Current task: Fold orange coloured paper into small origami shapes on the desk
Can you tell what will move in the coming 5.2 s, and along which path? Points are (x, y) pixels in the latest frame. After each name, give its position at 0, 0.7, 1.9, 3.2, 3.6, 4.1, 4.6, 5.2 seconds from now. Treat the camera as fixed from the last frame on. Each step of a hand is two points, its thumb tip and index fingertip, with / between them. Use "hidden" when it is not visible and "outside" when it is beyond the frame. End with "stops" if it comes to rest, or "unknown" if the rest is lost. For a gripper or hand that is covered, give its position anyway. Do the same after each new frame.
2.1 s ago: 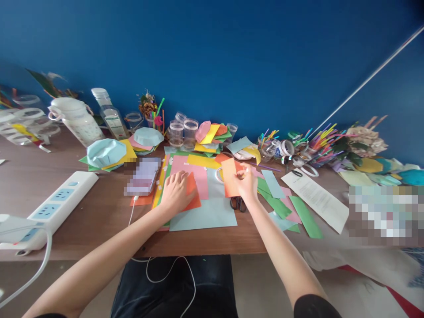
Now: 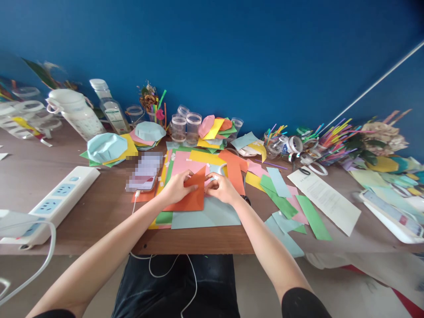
orange paper folded into a triangle: (193, 196) (193, 191) (199, 180) (202, 181) (200, 182) (199, 188) (198, 186) (200, 194)
left hand: (198, 186)/(193, 180) (197, 178)/(193, 173) (175, 170)/(166, 158) (200, 206)/(204, 192) (197, 202)/(195, 205) (192, 181)/(190, 187) (193, 177)/(188, 175) (201, 186)/(197, 181)
right hand: (206, 191)/(205, 183) (210, 180)/(213, 170) (218, 177)/(220, 174) (206, 205)/(203, 194) (207, 200)/(201, 197) (209, 186)/(210, 182) (206, 182)/(205, 178) (206, 178)/(207, 173)

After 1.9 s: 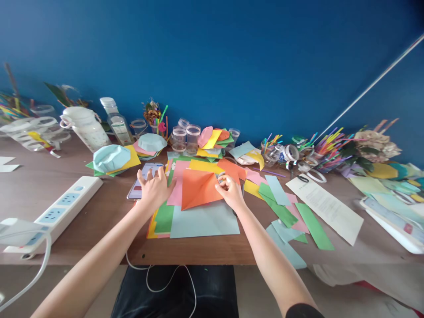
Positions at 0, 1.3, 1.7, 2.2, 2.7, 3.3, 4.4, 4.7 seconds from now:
orange paper folded into a triangle: (198, 188) (200, 190) (199, 190) (198, 196) (197, 194) (199, 202) (196, 210) (196, 210)
left hand: (175, 179)/(167, 167) (198, 214)/(203, 200) (196, 210)/(194, 213) (191, 189)/(189, 195) (192, 185)/(188, 184) (200, 194)/(196, 189) (200, 193)/(199, 195) (200, 192)/(199, 195)
right hand: (217, 185)/(218, 182) (205, 213)/(202, 202) (206, 208)/(200, 205) (208, 194)/(208, 190) (205, 190)/(204, 186) (204, 186)/(206, 181) (202, 193)/(200, 188) (202, 193)/(200, 188)

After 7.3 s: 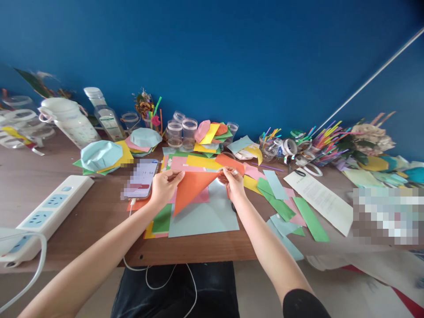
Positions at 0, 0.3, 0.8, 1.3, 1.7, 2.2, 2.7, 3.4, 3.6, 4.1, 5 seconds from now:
right hand: (224, 168)/(224, 169) (223, 169)/(224, 169) (222, 170)/(224, 169) (223, 169)/(225, 169) (222, 169)/(224, 169) (223, 169)/(224, 170) (226, 168)/(225, 170) (219, 172)/(223, 170) (220, 171)/(223, 170) (220, 172)/(223, 171) (216, 172)/(221, 170)

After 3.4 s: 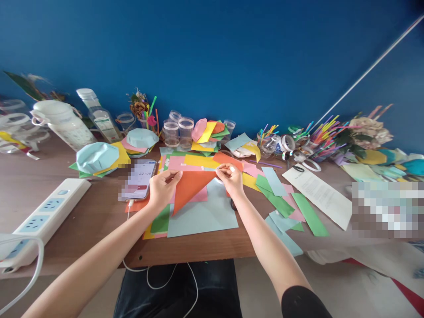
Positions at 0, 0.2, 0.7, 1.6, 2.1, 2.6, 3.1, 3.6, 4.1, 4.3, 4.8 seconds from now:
orange paper folded into a triangle: (189, 185) (190, 185) (190, 185) (190, 184) (191, 183) (188, 180) (188, 179) (203, 184) (207, 196) (207, 197) (207, 200)
left hand: (181, 173)/(181, 174) (181, 174)/(182, 174) (182, 174)/(182, 175) (181, 173)/(181, 175) (180, 173)/(181, 176) (177, 170)/(177, 171) (183, 172)/(182, 177) (197, 184)/(193, 189) (200, 193)/(197, 198) stops
right hand: (217, 171)/(220, 168) (218, 170)/(221, 168) (218, 170)/(221, 169) (213, 170)/(219, 169) (207, 174)/(214, 172) (207, 177)/(213, 170) (201, 186)/(199, 177) (210, 175)/(215, 167) (218, 170)/(224, 165) (220, 169)/(224, 164) (224, 166)/(227, 165)

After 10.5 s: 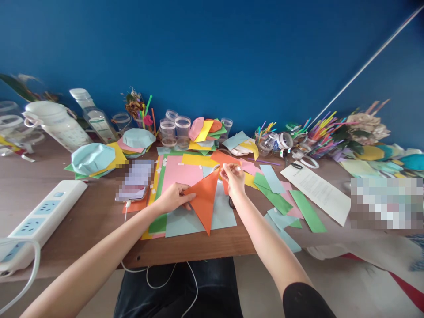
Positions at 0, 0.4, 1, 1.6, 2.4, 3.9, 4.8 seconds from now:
orange paper folded into a triangle: (205, 198) (204, 197) (202, 193) (204, 192) (199, 195) (186, 210) (190, 205)
left hand: (198, 196)/(193, 200) (198, 195)/(193, 199) (195, 191)/(192, 194) (196, 191)/(192, 195) (193, 188)/(189, 194) (184, 174)/(185, 178) (188, 183)/(188, 186)
right hand: (225, 163)/(228, 167) (218, 167)/(222, 168) (216, 168)/(221, 167) (218, 167)/(222, 166) (203, 178)/(211, 174) (191, 193)/(195, 187) (198, 192)/(196, 189)

